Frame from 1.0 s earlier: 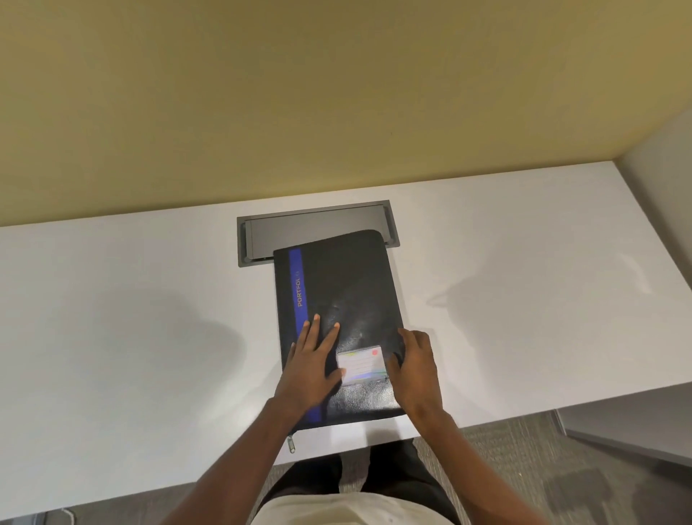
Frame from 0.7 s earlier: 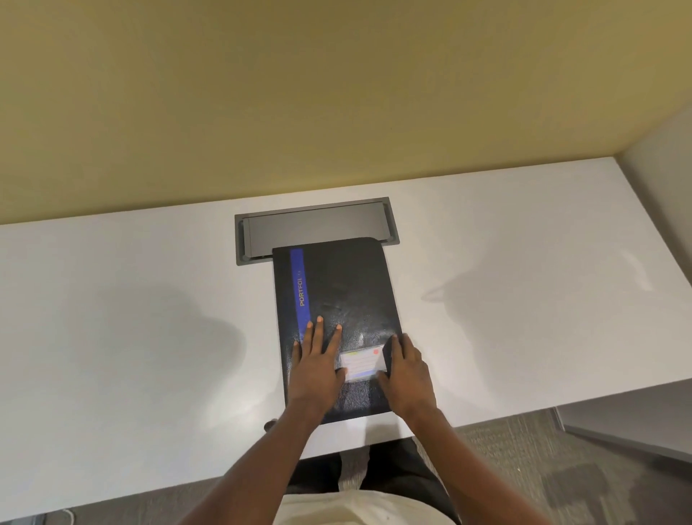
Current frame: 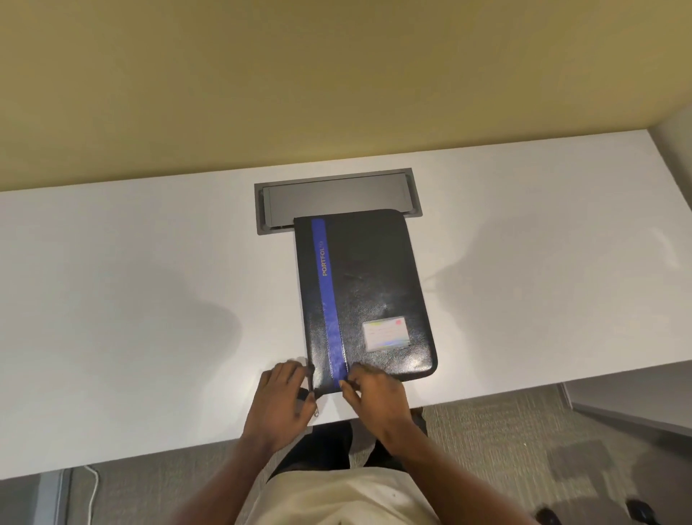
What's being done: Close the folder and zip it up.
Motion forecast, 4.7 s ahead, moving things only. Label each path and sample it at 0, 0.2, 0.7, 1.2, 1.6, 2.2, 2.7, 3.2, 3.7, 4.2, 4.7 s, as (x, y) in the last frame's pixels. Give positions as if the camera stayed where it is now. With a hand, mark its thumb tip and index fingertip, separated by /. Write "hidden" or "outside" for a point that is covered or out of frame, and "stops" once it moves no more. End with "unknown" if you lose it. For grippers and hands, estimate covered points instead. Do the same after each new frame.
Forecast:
left hand: (313, 398)/(311, 379) (309, 412)/(307, 402) (310, 406)/(306, 411) (304, 408)/(303, 410) (304, 402)/(302, 407) (415, 385)/(402, 316) (409, 385)/(398, 321) (410, 387)/(396, 328) (402, 334)/(389, 300) (371, 229)/(357, 205) (364, 221)/(353, 211)
right hand: (343, 379)/(351, 381) (315, 405)/(328, 402) (314, 428)/(323, 423) (362, 428)/(367, 418) (429, 398)/(435, 399) (442, 382)/(442, 388) (450, 361)/(454, 365) (438, 285)/(439, 288) (428, 263)/(430, 264) (429, 264)/(426, 264) (424, 246)/(425, 250)

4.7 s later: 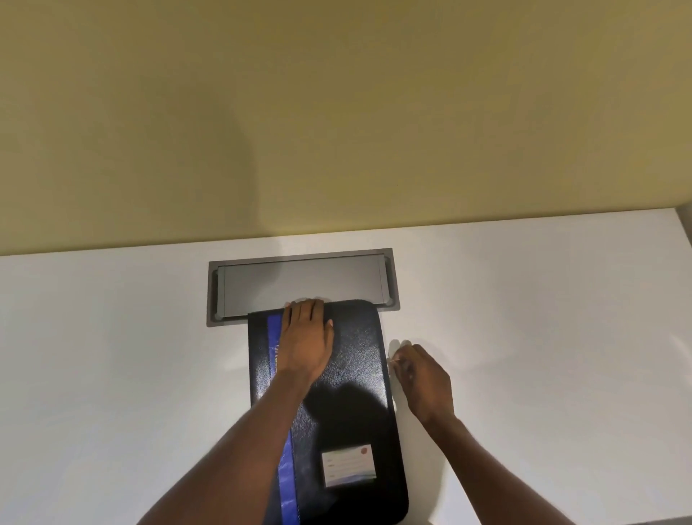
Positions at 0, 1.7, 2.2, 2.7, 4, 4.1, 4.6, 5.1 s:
black zip portfolio folder with blue stripe: (325, 412) (320, 398) (320, 403) (319, 410) (315, 419) (305, 412) (256, 359) (250, 351)
right hand: (396, 360)/(396, 364) (269, 302)/(260, 308) (261, 310)/(249, 313) (272, 311)/(272, 286) (377, 437)/(382, 417) (367, 428)/(375, 409) (314, 382)/(322, 360) (303, 369)/(310, 353)

